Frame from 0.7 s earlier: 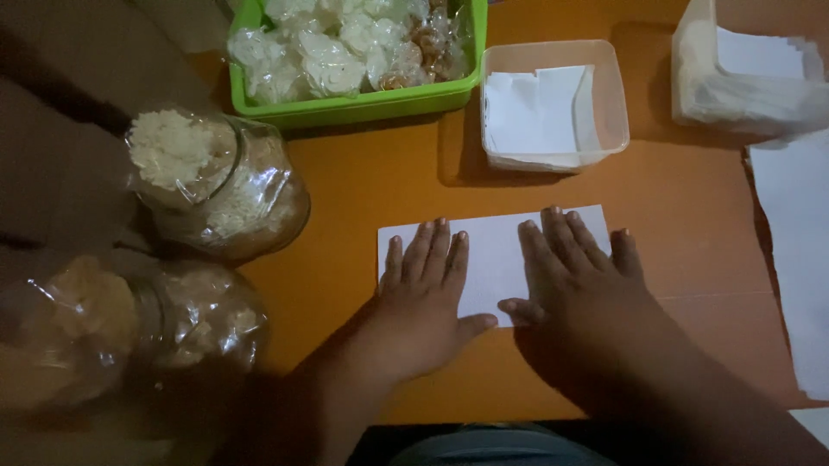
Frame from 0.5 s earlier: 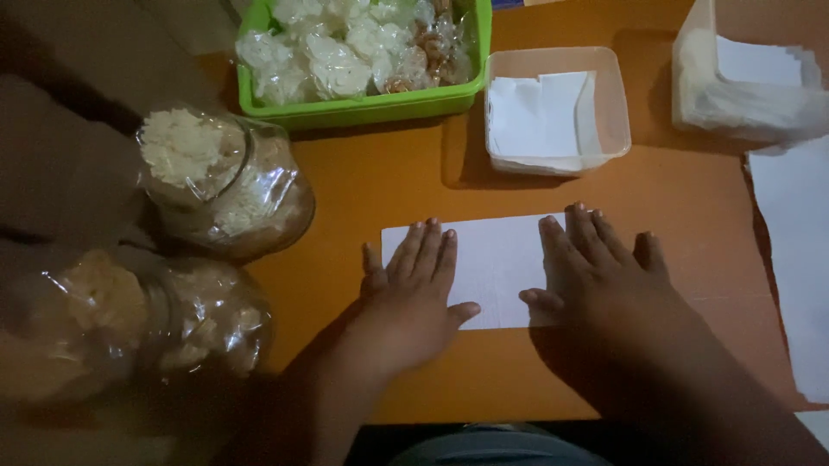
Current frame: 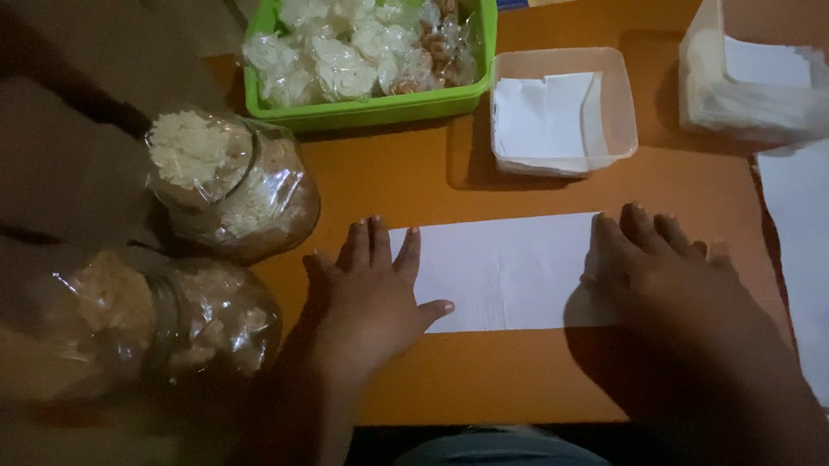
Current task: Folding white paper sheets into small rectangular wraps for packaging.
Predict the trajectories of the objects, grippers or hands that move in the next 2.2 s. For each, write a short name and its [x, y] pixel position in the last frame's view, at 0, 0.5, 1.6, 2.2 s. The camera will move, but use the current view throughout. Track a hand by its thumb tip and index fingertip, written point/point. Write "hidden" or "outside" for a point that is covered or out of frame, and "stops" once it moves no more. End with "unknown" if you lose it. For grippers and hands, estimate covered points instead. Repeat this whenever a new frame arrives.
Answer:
left hand: [452, 303]/[413, 229] [404, 314]/[401, 280] [407, 312]/[409, 316] [409, 294]/[407, 298]
right hand: [607, 286]/[604, 274] [598, 276]/[592, 263] [595, 321]/[589, 328] [544, 321]/[557, 315]

